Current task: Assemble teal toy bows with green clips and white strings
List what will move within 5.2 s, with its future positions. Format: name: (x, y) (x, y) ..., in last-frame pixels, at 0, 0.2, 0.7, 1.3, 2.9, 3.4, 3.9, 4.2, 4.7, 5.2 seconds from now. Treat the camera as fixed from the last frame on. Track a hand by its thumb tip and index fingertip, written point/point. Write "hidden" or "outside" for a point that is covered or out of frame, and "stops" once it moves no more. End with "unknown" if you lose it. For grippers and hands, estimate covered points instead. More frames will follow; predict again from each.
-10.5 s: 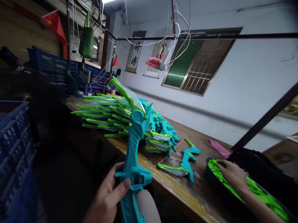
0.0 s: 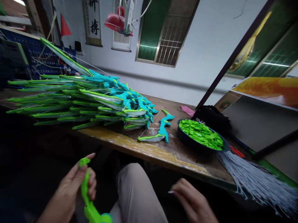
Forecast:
teal toy bow with green limbs: (93, 208) (104, 206) (80, 222) (85, 219) hidden (86, 176) (79, 200) (80, 206) (79, 212) (79, 218)
white string: (171, 193) (120, 162) (81, 190) (84, 190) hidden hidden (93, 168) (93, 177) (93, 179) hidden
left hand: (92, 165)/(94, 157) (100, 169)/(106, 158) (70, 192)/(84, 201) (71, 191)/(87, 194) unknown
right hand: (176, 191)/(174, 199) (122, 166)/(119, 168) (91, 183)/(85, 197) (93, 181)/(88, 197) unknown

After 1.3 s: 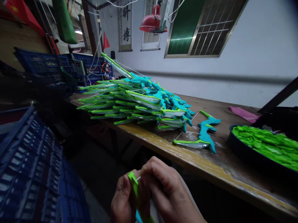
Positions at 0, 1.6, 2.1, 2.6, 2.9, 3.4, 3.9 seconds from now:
teal toy bow with green limbs: (138, 204) hidden (135, 167) (133, 186) (134, 191) (133, 196) (132, 201)
white string: (139, 178) hidden hidden (142, 161) (140, 169) (140, 171) hidden

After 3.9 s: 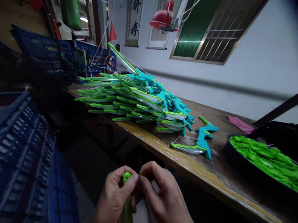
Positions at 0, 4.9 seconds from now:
teal toy bow with green limbs: (127, 204) (210, 134)
right hand: (143, 176)/(143, 184) (268, 162)/(273, 161)

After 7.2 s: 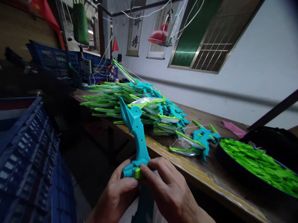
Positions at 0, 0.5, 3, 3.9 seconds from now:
teal toy bow with green limbs: (141, 168) (145, 173) (132, 175) (131, 164)
small green clip: (138, 173) (141, 176) (132, 181) hidden
small green clip: hidden hidden (213, 140) (148, 169)
left hand: (136, 178)/(140, 160) (137, 180)/(138, 165) (136, 150)/(147, 152) (129, 155)/(132, 151)
right hand: (147, 176)/(139, 167) (150, 182)/(141, 172) (214, 142)/(214, 144) (152, 171)/(154, 168)

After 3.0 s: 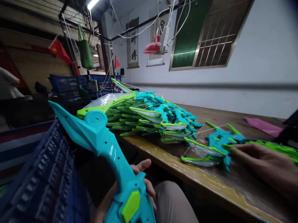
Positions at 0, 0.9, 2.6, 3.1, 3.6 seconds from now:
teal toy bow with green limbs: (130, 198) (133, 184) (150, 186) (135, 184) (127, 171)
small green clip: (229, 147) (148, 191) (156, 193) hidden hidden
left hand: (134, 169)/(147, 169) (129, 175)/(135, 169) (133, 178)/(133, 166) (107, 129)/(111, 126) (73, 135)/(88, 128)
right hand: (229, 149)/(231, 152) (151, 193)/(154, 189) (154, 187)/(153, 174) unknown

